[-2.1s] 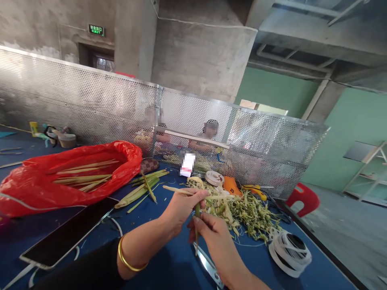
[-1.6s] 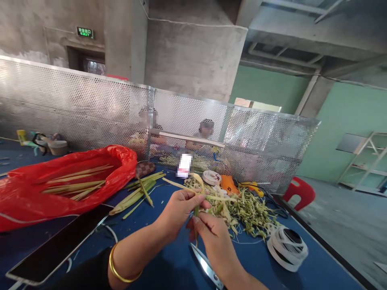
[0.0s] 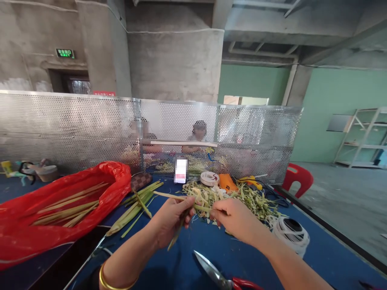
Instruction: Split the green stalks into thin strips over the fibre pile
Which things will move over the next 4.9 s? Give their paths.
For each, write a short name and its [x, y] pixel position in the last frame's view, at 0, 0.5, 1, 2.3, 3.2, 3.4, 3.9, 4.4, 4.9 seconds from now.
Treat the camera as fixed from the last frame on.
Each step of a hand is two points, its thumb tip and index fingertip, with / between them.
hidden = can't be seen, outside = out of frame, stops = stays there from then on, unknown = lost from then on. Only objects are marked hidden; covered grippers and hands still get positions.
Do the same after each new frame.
folded green leaf strip: [192, 205] [203, 217] [207, 217] [212, 235] [207, 220] [200, 207] [192, 199] [197, 204] [195, 198]
left hand: [199, 198]/[197, 208] [209, 208]/[210, 222] [211, 209]/[209, 224] [222, 238]/[221, 254] [212, 214]/[213, 225] [205, 204]/[208, 208] [198, 199]/[198, 196] [200, 204]/[198, 197] [197, 197]/[198, 197]
right hand: [211, 211]/[221, 227] [206, 201]/[211, 212] [208, 198]/[212, 208] [203, 209]/[211, 220] [207, 202]/[212, 214] [223, 188]/[219, 191] [208, 220]/[205, 221] [198, 215]/[204, 227] [200, 207]/[203, 221]

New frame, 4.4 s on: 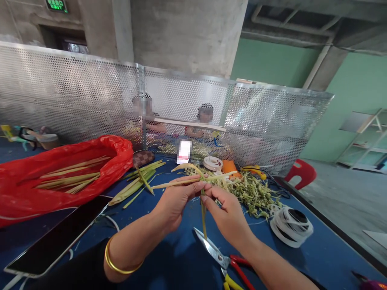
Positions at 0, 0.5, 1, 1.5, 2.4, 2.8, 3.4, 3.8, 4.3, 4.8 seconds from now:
folded green leaf strip: [202, 184] [201, 178] [202, 187] [201, 182] [200, 183] [207, 189] [205, 190] [200, 189] [197, 179] [204, 187]
left hand: [206, 185]/[203, 177] [203, 177]/[204, 178] [208, 184]/[206, 190] [202, 174]/[208, 181] [203, 183]/[203, 181] [208, 191]/[208, 188] [207, 187]/[208, 191] [205, 185]/[203, 181] [201, 181]/[201, 174] [206, 190]/[207, 186]
right hand: [203, 196]/[209, 208] [205, 188]/[208, 201] [212, 186]/[212, 191] [214, 182]/[213, 185] [209, 190]/[204, 193] [216, 180]/[212, 183] [214, 182]/[211, 183] [197, 200]/[197, 206] [211, 203]/[214, 212] [209, 189]/[207, 196]

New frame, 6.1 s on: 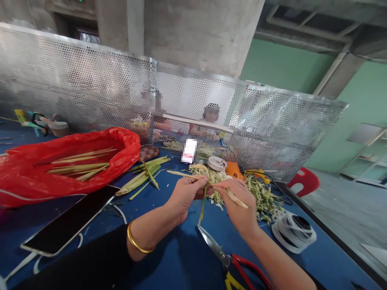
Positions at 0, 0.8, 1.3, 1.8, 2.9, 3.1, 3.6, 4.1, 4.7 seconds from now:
folded green leaf strip: [206, 184] [208, 184] [219, 177] [210, 182] [204, 190] [201, 184] [206, 189] [213, 185] [213, 184]
left hand: [209, 180]/[210, 181] [209, 185]/[207, 179] [204, 180]/[212, 174] [212, 181]/[213, 183] [209, 182]/[212, 185] [204, 179]/[209, 181] [215, 190]/[216, 190] [214, 184]/[214, 186] [215, 186]/[214, 184]
right hand: [218, 188]/[215, 190] [207, 193]/[212, 203] [221, 184]/[223, 193] [215, 190]/[217, 200] [207, 208]/[202, 205] [206, 209]/[199, 205] [209, 202]/[203, 204] [218, 185]/[218, 190] [217, 185]/[217, 189]

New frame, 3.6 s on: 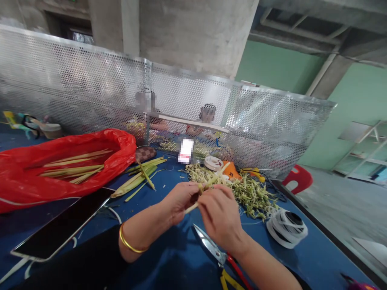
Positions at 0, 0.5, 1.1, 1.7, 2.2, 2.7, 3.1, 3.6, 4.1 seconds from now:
folded green leaf strip: [201, 189] [208, 185] [209, 184] [204, 185] [212, 186] [212, 187] [205, 180] [209, 185] [210, 187]
left hand: [210, 190]/[211, 190] [209, 184]/[209, 186] [210, 186]/[209, 184] [208, 186]/[202, 184] [215, 191]/[214, 194] [215, 192]/[212, 190] [204, 181]/[200, 180] [210, 188]/[210, 188] [211, 189]/[211, 188]
right hand: [204, 202]/[199, 204] [213, 185]/[213, 190] [212, 185]/[213, 189] [212, 194]/[202, 193] [219, 184]/[218, 193] [216, 184]/[217, 192] [217, 190]/[214, 179] [219, 181]/[218, 190] [219, 193]/[220, 202]

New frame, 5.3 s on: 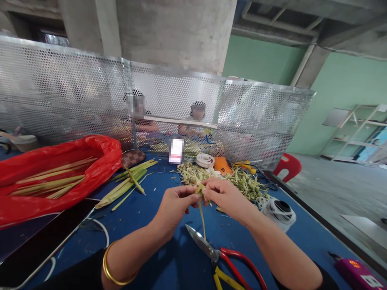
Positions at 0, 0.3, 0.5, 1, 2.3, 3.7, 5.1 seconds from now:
folded green leaf strip: [200, 189] [202, 196] [205, 203] [208, 209] [190, 181] [188, 187] [193, 238]
left hand: [202, 197]/[204, 193] [200, 201]/[207, 196] [200, 206]/[208, 203] [203, 218]/[207, 227] [193, 182]/[188, 193] [193, 179]/[192, 183] [198, 238]/[196, 247]
right hand: [205, 193]/[210, 205] [202, 189]/[204, 191] [202, 192]/[205, 195] [209, 179]/[210, 184] [198, 187]/[199, 189] [188, 200]/[193, 212] [196, 221]/[202, 234]

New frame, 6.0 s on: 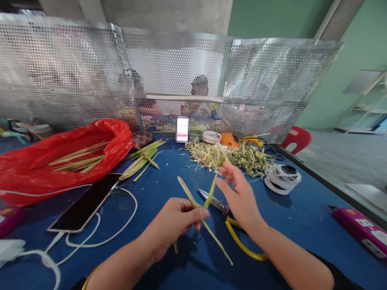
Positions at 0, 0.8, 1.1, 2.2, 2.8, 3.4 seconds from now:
folded green leaf strip: [203, 213] [214, 232] [211, 220] [199, 195] [197, 195] [194, 197]
left hand: [210, 211]/[209, 221] [220, 234]/[220, 249] [217, 219]/[219, 231] [202, 197]/[205, 196] [202, 199]/[205, 191] [198, 199]/[201, 191]
right hand: [216, 179]/[214, 172] [205, 199]/[213, 210] [208, 191]/[207, 188] [215, 188]/[214, 189] [194, 210]/[198, 223] [194, 213]/[199, 228]

